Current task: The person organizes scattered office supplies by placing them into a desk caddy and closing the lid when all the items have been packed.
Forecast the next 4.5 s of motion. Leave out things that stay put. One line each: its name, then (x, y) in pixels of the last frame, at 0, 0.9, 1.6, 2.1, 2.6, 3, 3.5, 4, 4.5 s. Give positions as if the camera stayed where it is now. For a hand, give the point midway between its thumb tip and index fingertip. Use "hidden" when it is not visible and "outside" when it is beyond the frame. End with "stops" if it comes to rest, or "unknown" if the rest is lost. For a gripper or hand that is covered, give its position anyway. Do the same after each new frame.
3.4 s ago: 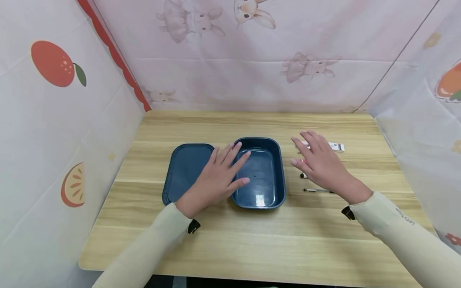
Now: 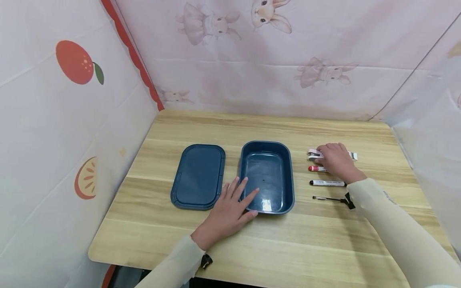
small pink and white stapler: (316, 154) (291, 144) (262, 151) (256, 155) (256, 157) (255, 156) (256, 156) stops
right hand: (313, 156) (288, 146) (260, 152) (254, 158) (255, 158) (253, 158) (253, 155) (276, 145) (336, 144)

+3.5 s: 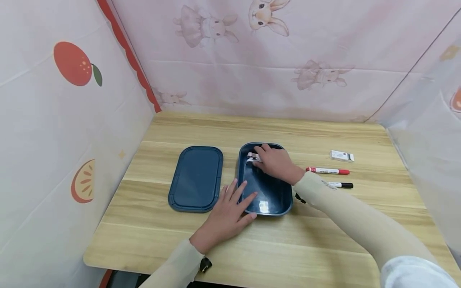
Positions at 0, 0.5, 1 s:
right hand: (251, 156) (274, 147) (333, 145)

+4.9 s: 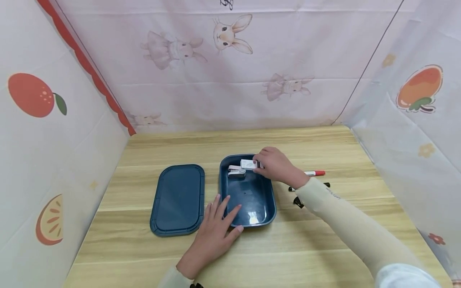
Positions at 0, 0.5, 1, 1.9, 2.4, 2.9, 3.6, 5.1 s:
small white box of staples: (250, 165) (250, 166) (252, 168) (252, 170) (251, 171) (249, 171) (255, 172) (256, 178)

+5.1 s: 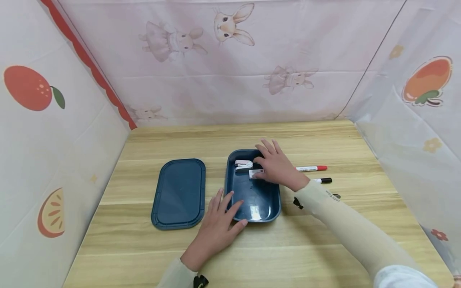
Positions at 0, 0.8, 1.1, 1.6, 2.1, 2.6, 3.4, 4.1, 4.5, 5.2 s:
red-capped whiteboard marker: (308, 169) (308, 169) (308, 169) (307, 169) (307, 169) (306, 169) (291, 161) (275, 159) (261, 162) (249, 172)
right hand: (251, 168) (291, 157) (301, 162) (311, 166) (315, 170) (315, 172) (302, 167) (286, 163) (273, 164) (257, 171)

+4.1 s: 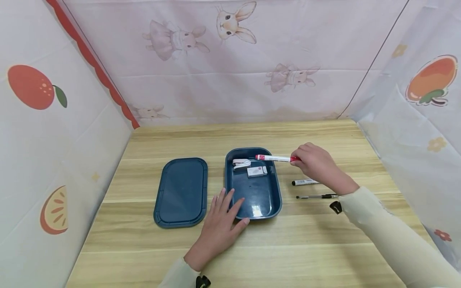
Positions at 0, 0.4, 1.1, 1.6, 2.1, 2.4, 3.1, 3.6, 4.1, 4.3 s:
red-capped whiteboard marker: (278, 158) (264, 162) (252, 171) (249, 174) stops
black-capped whiteboard marker: (308, 182) (308, 182) (308, 182) (308, 182) (308, 182) (308, 182) (308, 182) (308, 182) (318, 166) (318, 167)
right hand: (289, 162) (275, 164) (260, 170) (259, 172) (259, 175) (259, 174) (285, 166) (312, 169) (315, 175) (318, 178)

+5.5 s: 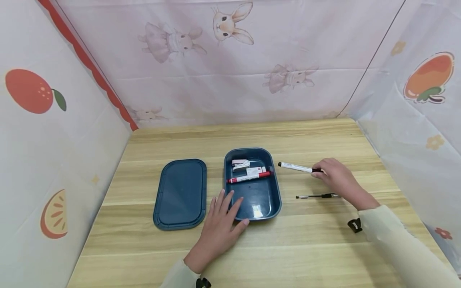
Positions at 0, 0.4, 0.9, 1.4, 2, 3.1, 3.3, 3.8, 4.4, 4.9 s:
black-capped whiteboard marker: (300, 168) (285, 168) (262, 175) (252, 178) (250, 181) stops
right hand: (309, 173) (293, 171) (273, 174) (261, 175) (258, 180) (258, 180) (263, 179) (286, 178) (314, 180) (332, 190)

